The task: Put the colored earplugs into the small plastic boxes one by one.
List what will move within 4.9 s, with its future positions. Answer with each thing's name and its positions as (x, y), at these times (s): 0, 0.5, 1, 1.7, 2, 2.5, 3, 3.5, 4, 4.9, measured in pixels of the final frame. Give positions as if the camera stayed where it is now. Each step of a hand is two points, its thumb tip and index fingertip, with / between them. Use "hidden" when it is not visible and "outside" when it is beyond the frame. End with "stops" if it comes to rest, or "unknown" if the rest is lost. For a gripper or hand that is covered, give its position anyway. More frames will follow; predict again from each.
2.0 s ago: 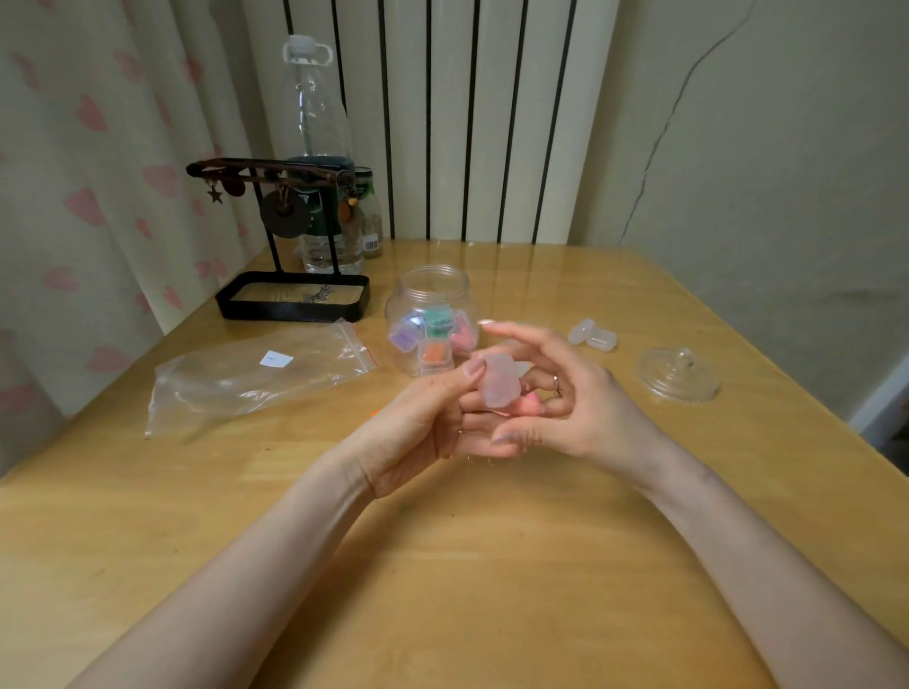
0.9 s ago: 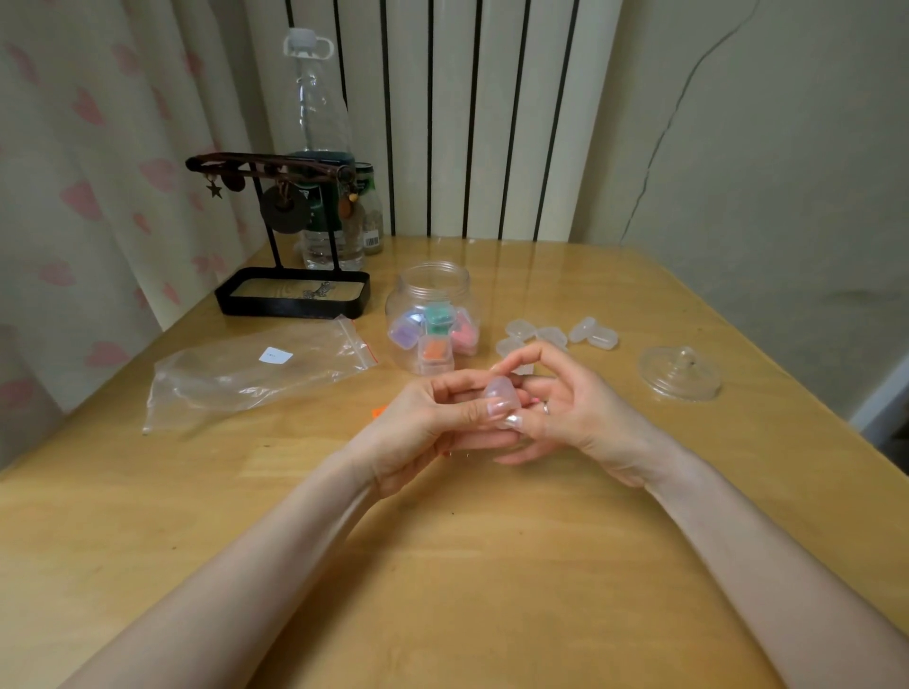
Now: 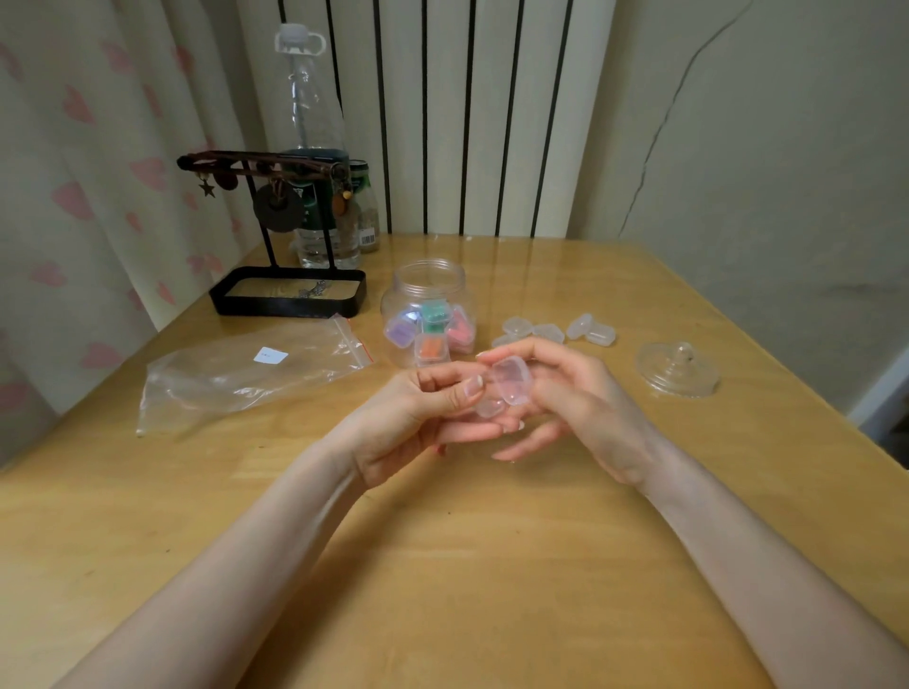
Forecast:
small clear plastic box: (504, 385) (502, 375) (459, 343) (490, 351) (492, 357) (497, 358) (492, 358) (455, 369) (396, 239) (454, 324)
small clear plastic box: hidden hidden (512, 369) (512, 369) (512, 369) (512, 369) (512, 369) (512, 369) (508, 363) (499, 351)
pink foam earplug: hidden hidden (532, 396) (479, 363) (486, 369) (491, 372) (481, 373) (434, 300) (395, 239) (451, 328)
pink foam earplug: hidden hidden hidden hidden (524, 325) (506, 351) (489, 377) (440, 299) (398, 233) (457, 322)
left hand: (484, 393)/(512, 380) (490, 391)/(513, 347) (445, 349)/(464, 328) (486, 381)/(498, 341) (486, 381)/(500, 344) (489, 387)/(493, 336) (495, 379)/(503, 338) (475, 361)/(484, 359) (432, 241)/(409, 239) (476, 376)/(501, 385)
right hand: (507, 379)/(483, 367) (524, 366)/(506, 367) (504, 398)/(515, 394) (487, 370)/(494, 370) (521, 338)/(524, 298) (488, 370)/(517, 381) (492, 369)/(503, 369) (555, 330)/(543, 329) (518, 399)/(490, 364) (503, 382)/(530, 365)

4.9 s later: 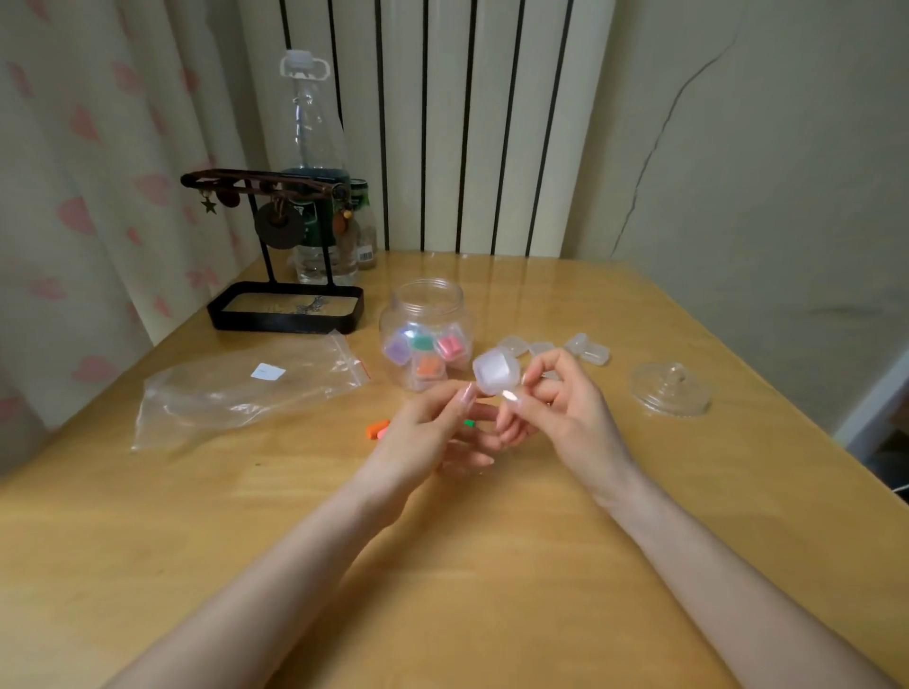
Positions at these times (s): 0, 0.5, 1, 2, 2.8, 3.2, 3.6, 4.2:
small clear plastic box: (496, 371) (441, 382) (399, 391) (470, 388) (489, 412) (481, 402) (489, 393) (472, 398)
left hand: (474, 396)/(498, 404) (392, 381)/(393, 374) (423, 396)/(397, 372) (472, 395)/(483, 374) (490, 415)/(514, 404) (462, 378)/(505, 401) (501, 414)/(479, 376) (470, 405)/(484, 370)
right hand: (500, 402)/(527, 386) (513, 407)/(504, 384) (494, 417)/(477, 411) (478, 398)/(475, 362) (490, 388)/(474, 385) (477, 416)/(462, 382) (494, 404)/(497, 386) (480, 423)/(465, 360)

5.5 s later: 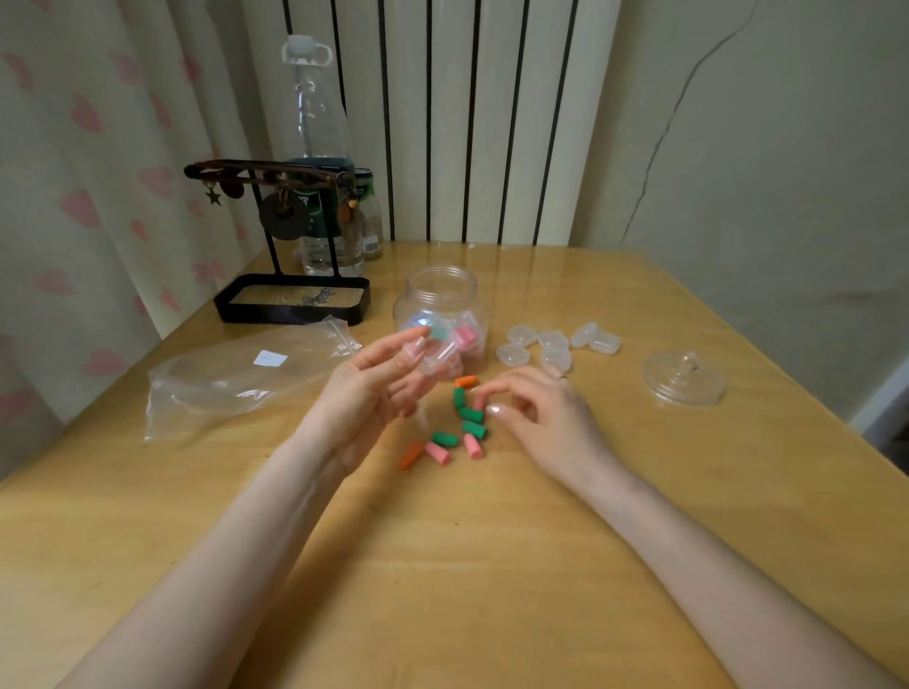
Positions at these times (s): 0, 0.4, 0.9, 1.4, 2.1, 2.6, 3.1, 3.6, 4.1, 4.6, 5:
small clear plastic box: (436, 355) (428, 345) (462, 389) (471, 401) (482, 404) (480, 407) (418, 356) (435, 336) (452, 315) stops
small clear plastic box: (557, 359) (557, 359) (557, 359) (557, 359) (557, 359) (557, 359) (557, 359) (560, 365) (563, 370) (487, 396) (489, 412)
green foam earplug: (472, 415) (486, 394) (507, 364) (473, 394) (485, 409) (474, 411) hidden hidden hidden hidden hidden
green foam earplug: (474, 429) (474, 427) hidden hidden (482, 389) (474, 393) hidden hidden hidden hidden hidden
left hand: (423, 350)/(436, 331) (416, 343)/(430, 331) (447, 378)/(464, 368) (457, 378)/(493, 388) (482, 397)/(514, 401) (478, 390)/(511, 398) (441, 350)/(450, 354) (449, 288)/(446, 260) (409, 365)/(406, 373) (477, 385)/(496, 360) (495, 424)/(504, 396)
right hand: (492, 409)/(474, 398) (473, 424)/(461, 413) (507, 379)/(508, 355) (488, 403)/(487, 390) (486, 395)/(495, 392) (482, 400)/(482, 393) (544, 367)/(532, 333) (547, 386)/(537, 349) (549, 377)/(548, 350) (477, 407)/(466, 369) (488, 440)/(469, 403)

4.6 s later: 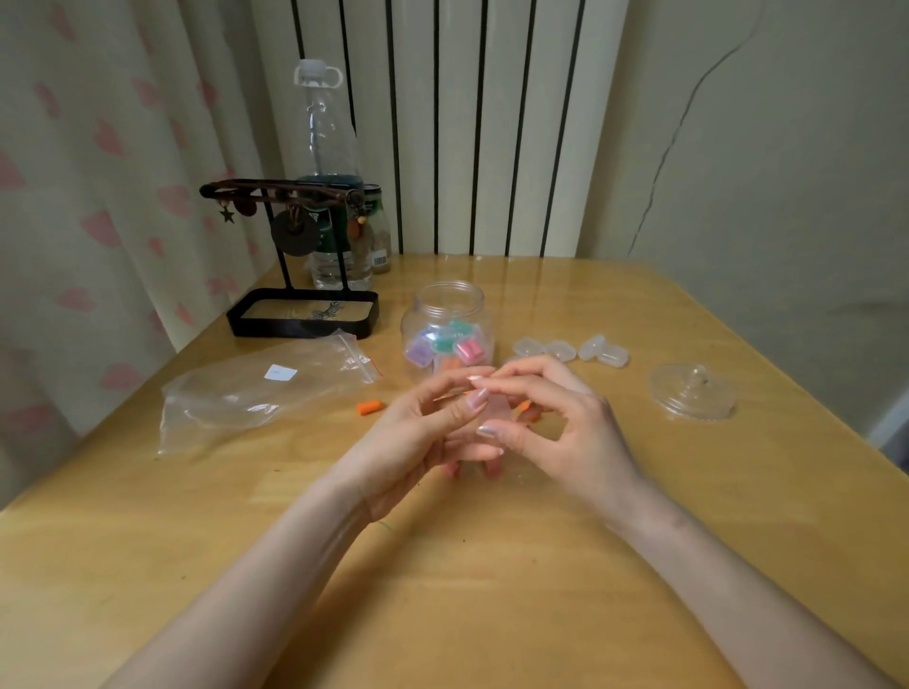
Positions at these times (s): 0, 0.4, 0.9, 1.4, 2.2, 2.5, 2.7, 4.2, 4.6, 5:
small clear plastic box: (493, 412) (495, 427) (494, 432) (497, 431) (501, 429) (504, 412) (497, 393) (439, 350) (447, 354) (448, 356)
pink foam earplug: (491, 466) (491, 466) (491, 466) (491, 466) (491, 466) (491, 466) (491, 466) (491, 466) (466, 454) (469, 458)
left hand: (484, 400)/(502, 375) (502, 439)/(511, 410) (502, 440)/(503, 414) (508, 436)/(508, 414) (505, 442)/(514, 407) (489, 415)/(510, 394) (471, 396)/(500, 371) (417, 358)/(427, 337) (425, 364)/(435, 341) (425, 361)/(437, 343)
right hand: (484, 423)/(473, 385) (494, 455)/(475, 418) (493, 455)/(484, 417) (495, 451)/(486, 420) (502, 457)/(498, 421) (512, 413)/(488, 391) (522, 387)/(498, 366) (483, 474)/(478, 441) (459, 469)/(460, 441) (488, 471)/(477, 440)

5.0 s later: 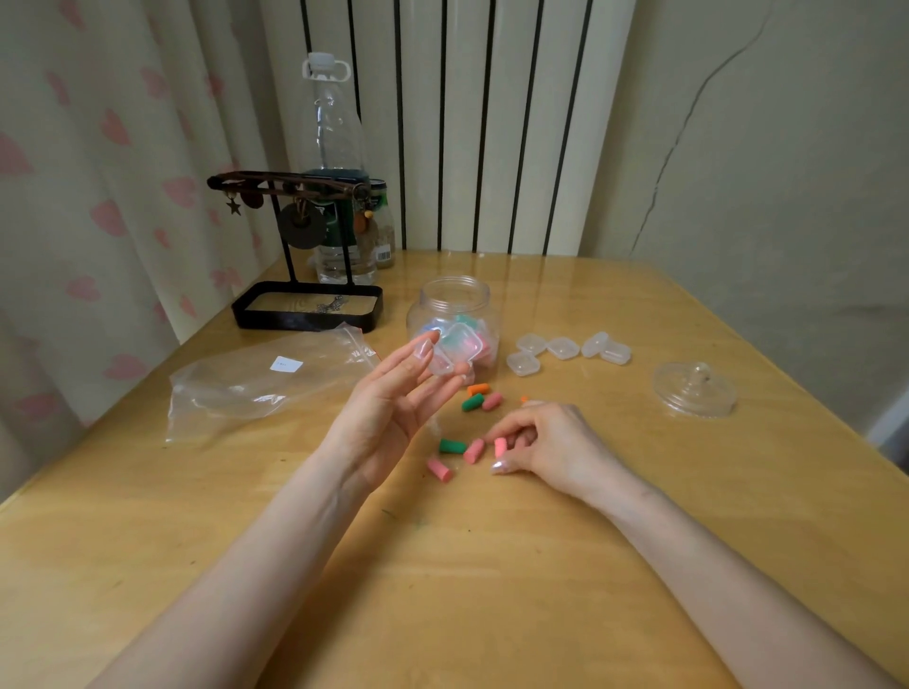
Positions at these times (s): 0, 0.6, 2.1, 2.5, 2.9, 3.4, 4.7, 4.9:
small clear plastic box: (456, 348) (458, 347) (474, 397) (445, 256) (428, 350) stops
small clear plastic box: (524, 364) (524, 364) (524, 364) (524, 364) (524, 364) (507, 373) (498, 388) (501, 396)
pink foam earplug: (501, 448) (511, 401) hidden hidden hidden hidden hidden hidden
pink foam earplug: (474, 450) (496, 401) hidden hidden hidden hidden hidden hidden
left hand: (433, 353)/(445, 336) (442, 361)/(451, 335) (482, 376)/(484, 383) (468, 257)/(457, 243) (432, 293)/(441, 274) (478, 393)/(483, 383) (501, 378)/(512, 354) (503, 392)/(520, 364)
right hand: (493, 464)/(482, 434) (490, 413)/(489, 396) (533, 390)/(526, 375) (524, 366)/(548, 361) (509, 367)/(535, 349) (490, 394)/(499, 359) (506, 400)/(509, 387) (509, 415)/(510, 373)

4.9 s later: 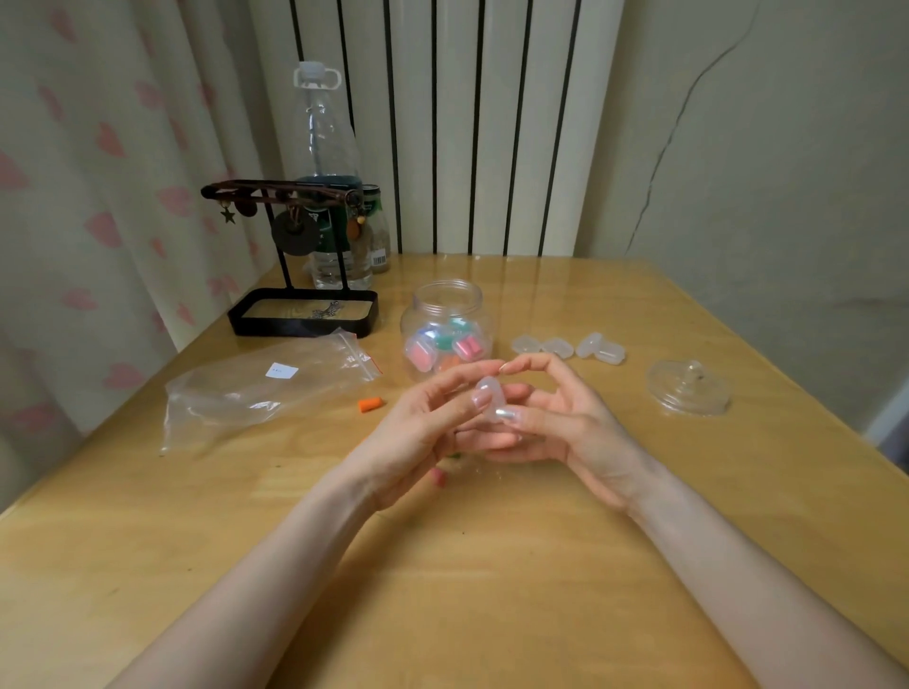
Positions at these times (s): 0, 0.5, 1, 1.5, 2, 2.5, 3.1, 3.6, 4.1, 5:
small clear plastic box: (490, 399) (497, 412) (500, 393) (373, 311) (380, 311) (476, 360) (466, 356) (463, 372) (467, 378) (488, 409)
green foam earplug: (446, 452) (446, 452) (446, 452) (446, 450) (458, 414) (474, 370) (452, 375) (450, 372) (457, 374) (488, 416)
green foam earplug: (467, 405) (467, 405) (467, 405) (467, 405) (468, 406) hidden hidden (469, 380) (473, 385) (481, 395)
left hand: (492, 395)/(510, 367) (500, 410)/(516, 389) (471, 388)/(502, 371) (350, 322)/(364, 302) (353, 317)/(372, 300) (464, 396)/(472, 357) (464, 388)/(459, 335) (464, 389)/(469, 341) (474, 391)/(477, 357) (480, 395)/(505, 403)
right hand: (499, 417)/(500, 376) (490, 436)/(484, 396) (516, 386)/(492, 363) (442, 458)/(442, 439) (470, 411)/(469, 405) (474, 385)/(484, 375) (480, 374)/(468, 373) (484, 374)/(477, 369) (480, 385)/(459, 354) (483, 395)/(469, 370)

